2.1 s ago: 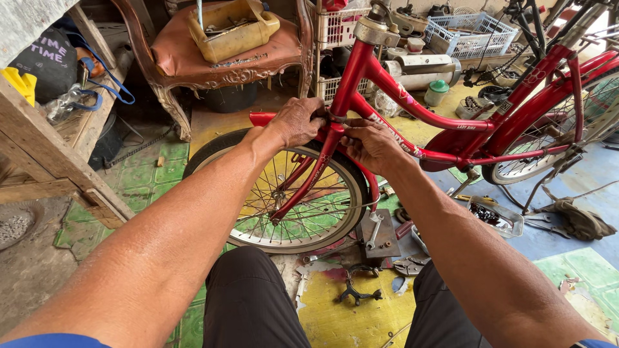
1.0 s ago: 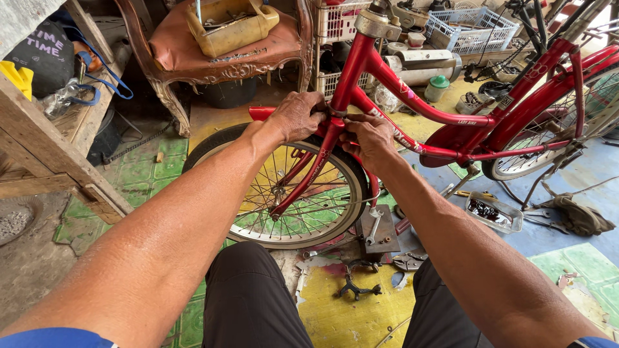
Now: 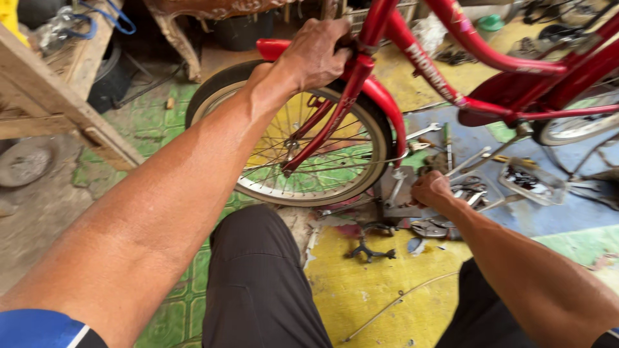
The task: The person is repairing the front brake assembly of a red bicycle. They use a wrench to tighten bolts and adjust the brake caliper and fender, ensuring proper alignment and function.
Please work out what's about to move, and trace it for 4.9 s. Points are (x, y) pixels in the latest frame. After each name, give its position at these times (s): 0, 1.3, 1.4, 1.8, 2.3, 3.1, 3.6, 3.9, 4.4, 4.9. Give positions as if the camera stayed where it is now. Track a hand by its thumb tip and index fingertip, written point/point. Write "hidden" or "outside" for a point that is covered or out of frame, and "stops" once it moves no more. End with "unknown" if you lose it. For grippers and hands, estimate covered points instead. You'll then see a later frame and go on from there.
red bicycle: (427, 70) (427, 70) (427, 70) (427, 70) (450, 51) (448, 58) (449, 55) (447, 57) stops
left hand: (349, 47)/(349, 41) (350, 35)/(359, 28) (351, 36)/(356, 33) (353, 44)/(353, 36) (353, 45)/(351, 37) (343, 38)/(354, 33) (359, 51)/(365, 37) (360, 45)/(365, 34) (360, 46)/(364, 37) (284, 17)/(286, 7)
right hand: (402, 186)/(402, 190) (409, 182)/(405, 163) (406, 176)/(406, 161) (423, 82)/(426, 74) (357, 65)/(380, 63) (355, 64)/(370, 58) (355, 63)/(371, 61) (353, 65)/(376, 58) (352, 62)/(372, 53) (352, 57)/(362, 56)

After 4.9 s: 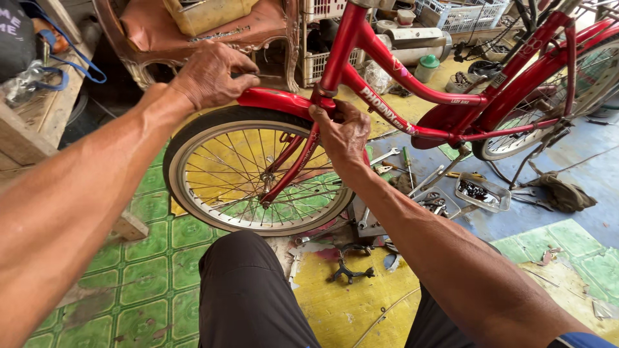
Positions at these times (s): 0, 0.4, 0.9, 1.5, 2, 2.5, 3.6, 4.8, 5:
long brake pivot bolt: hidden (304, 97) (352, 142) (376, 171) (370, 173) (365, 180) (356, 180) (360, 173) (361, 172)
left hand: (256, 80)/(257, 72) (301, 102)/(301, 91) (346, 148)/(342, 142) (372, 178)/(368, 174) (368, 180)/(363, 175) (361, 187)/(357, 182) (354, 188)/(351, 183) (360, 178)/(357, 176) (360, 176)/(358, 174)
right hand: (313, 108)/(321, 105) (313, 107)/(321, 102) (389, 141)/(389, 137) (387, 182)/(384, 179) (375, 199)/(372, 196) (369, 201)/(370, 201) (376, 173)/(375, 172) (376, 162)/(374, 164) (375, 160)/(372, 160)

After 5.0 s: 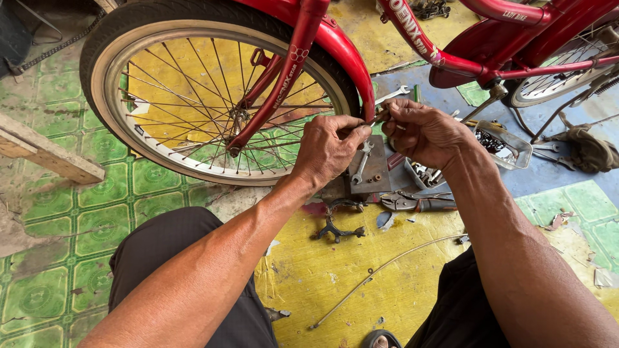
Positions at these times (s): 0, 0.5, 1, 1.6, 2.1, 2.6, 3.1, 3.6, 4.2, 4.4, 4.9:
right hand: (393, 106)/(388, 106) (388, 105)/(384, 104) (391, 105)/(385, 105) (392, 115)/(386, 113) (384, 124)/(379, 120) (403, 118)/(398, 114) (380, 151)/(380, 145) (377, 155)/(376, 148) (409, 97)/(408, 92) (411, 89)/(412, 85) (398, 101)/(400, 94)

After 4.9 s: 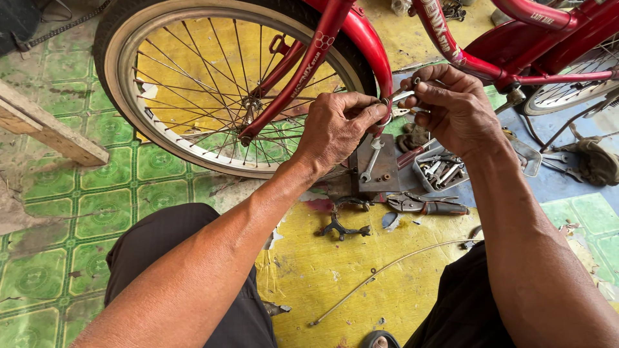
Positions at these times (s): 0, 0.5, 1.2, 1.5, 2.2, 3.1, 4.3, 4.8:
long brake pivot bolt: (388, 101) (390, 101) (391, 107) (398, 115) (393, 113) (393, 117) (388, 131) (397, 147)
left hand: (384, 110)/(384, 108) (385, 112)/(384, 110) (384, 114)/(388, 119) (386, 122)/(390, 129) (384, 123)/(384, 122) (384, 125)/(382, 124) (380, 141)/(377, 130) (370, 143)/(366, 135)
right hand: (421, 85)/(423, 77) (413, 91)/(415, 85) (411, 98)/(405, 87) (416, 108)/(410, 98) (401, 92)/(411, 128) (403, 97)/(409, 126) (401, 123)/(402, 131) (410, 138)/(416, 145)

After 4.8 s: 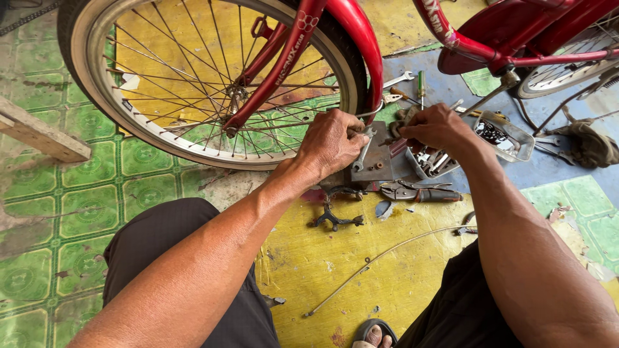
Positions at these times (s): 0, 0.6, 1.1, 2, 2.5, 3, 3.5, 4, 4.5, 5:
black Y-shaped brake caliper arm: (334, 219) (334, 219) (334, 219) (334, 219) (334, 219) (335, 213) (363, 189) (357, 142) (376, 68) (378, 21)
black curved brake caliper arm: (342, 190) (342, 190) (342, 190) (333, 192) (325, 195) (312, 199) (339, 177) (320, 119) (341, 41) outside
long brake pivot bolt: (391, 141) hidden hidden hidden hidden hidden hidden (329, 113) (354, 33) (387, 4)
red bicycle: (439, 21) (439, 21) (439, 21) (439, 21) (439, 21) (439, 21) (439, 21) (439, 21) (439, 21) (474, 51)
left hand: (365, 140)/(361, 132) (360, 142)/(356, 134) (363, 144)/(357, 135) (359, 149)/(355, 142) (352, 148)/(347, 144) (350, 125)/(344, 124) (336, 82)/(332, 81) (311, 44)/(311, 45) (271, 20)/outside (299, 56)/outside
right hand: (403, 133)/(408, 139) (391, 137)/(392, 138) (380, 158)/(385, 153) (327, 200)/(331, 189) (341, 194)/(343, 197) (319, 200)/(320, 204) (340, 157)/(333, 160) (348, 93)/(345, 101) (389, 22)/(382, 23) outside

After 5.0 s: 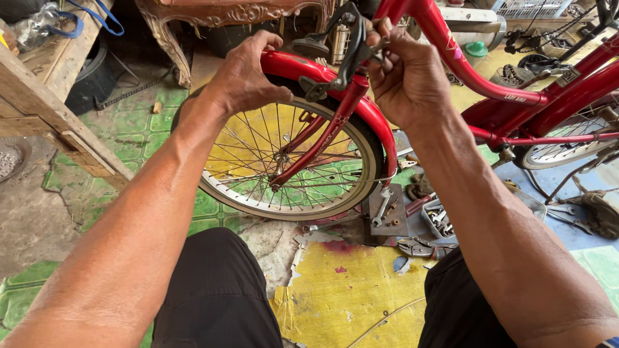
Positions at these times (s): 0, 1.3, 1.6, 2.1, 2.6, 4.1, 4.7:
black Y-shaped brake caliper arm: (356, 50) (307, 42) (306, 41) (306, 40) (304, 43) (313, 61) (313, 65)
black curved brake caliper arm: (334, 24) (292, 45) (292, 45) (290, 44) (290, 44) (304, 98) (305, 100)
long brake pivot bolt: (375, 43) (323, 21) (322, 18) (321, 20) (320, 22) (324, 46) (326, 51)
red bicycle: (464, 73) (436, 97) (440, 98) (440, 97) (436, 97) (427, 93) (427, 93)
left hand: (290, 97)/(280, 44) (275, 81)/(277, 41) (274, 59)/(273, 37) (277, 45)/(277, 41) (278, 40)/(279, 36) (320, 94)/(308, 16) (316, 98)/(328, 49)
right hand: (390, 30)/(386, 27) (342, 17)/(337, 17) (339, 12)/(337, 14) (339, 11)/(334, 14) (336, 22)/(329, 20) (339, 46)/(332, 43) (341, 51)/(331, 48)

